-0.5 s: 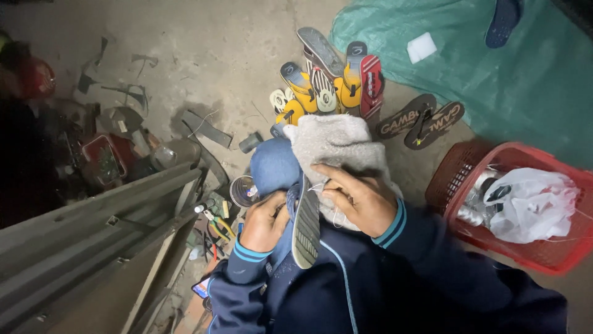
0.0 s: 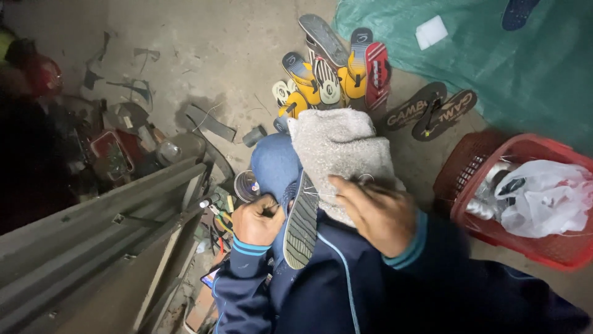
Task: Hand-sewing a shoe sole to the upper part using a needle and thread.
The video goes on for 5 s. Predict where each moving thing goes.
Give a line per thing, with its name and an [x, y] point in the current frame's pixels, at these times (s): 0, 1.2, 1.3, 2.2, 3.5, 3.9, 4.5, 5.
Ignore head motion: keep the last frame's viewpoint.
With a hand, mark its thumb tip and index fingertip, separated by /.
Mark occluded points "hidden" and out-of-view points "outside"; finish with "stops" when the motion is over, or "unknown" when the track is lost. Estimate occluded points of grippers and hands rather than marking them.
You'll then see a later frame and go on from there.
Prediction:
navy blue flip-flop: [300, 221] [302, 202] [307, 198] [328, 181] [334, 167] [332, 165] [333, 168] [331, 174]
sewing awl needle: [271, 211] [278, 218] [278, 219] [317, 201] hidden hidden hidden [298, 188]
left hand: [284, 202]/[274, 218] [287, 210]/[281, 208] [304, 217]/[295, 205] [341, 200]/[323, 189] [325, 177]/[325, 179] [305, 176]/[308, 177] [305, 162]/[307, 167] [310, 184]/[311, 186]
right hand: [342, 197]/[333, 177] [334, 219]/[333, 176] [345, 213]/[352, 200] [397, 158]/[386, 181] [355, 160]/[345, 143] [359, 154]/[346, 139] [356, 162]/[344, 142] [341, 175]/[342, 154]

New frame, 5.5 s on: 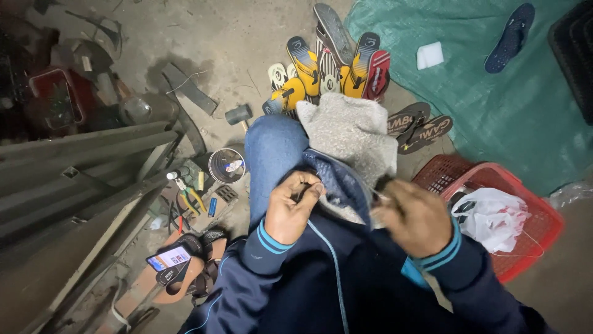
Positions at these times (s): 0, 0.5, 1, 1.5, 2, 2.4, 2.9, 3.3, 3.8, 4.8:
navy blue flip-flop: [339, 186] [334, 192] [337, 195] [377, 182] [357, 198] [356, 202] [358, 193] [366, 180] [385, 172] [385, 176]
sewing awl needle: [300, 193] [298, 199] [308, 198] [290, 194] [267, 230] [264, 233] [263, 221] [279, 209] [306, 202] hidden
left hand: [322, 187]/[324, 188] [317, 194]/[317, 200] [327, 195]/[327, 201] [314, 190]/[298, 169] [299, 216]/[302, 196] [297, 219]/[301, 203] [297, 209]/[300, 190] [305, 203]/[294, 180] [316, 207]/[319, 181] [337, 196]/[352, 167]
right hand: [374, 208]/[385, 190] [445, 199]/[437, 220] [349, 254]/[361, 210] [448, 191]/[423, 208] [434, 203]/[414, 221] [428, 208]/[414, 227] [428, 213]/[409, 225] [384, 203]/[387, 188] [401, 187]/[397, 177] [400, 189]/[398, 181]

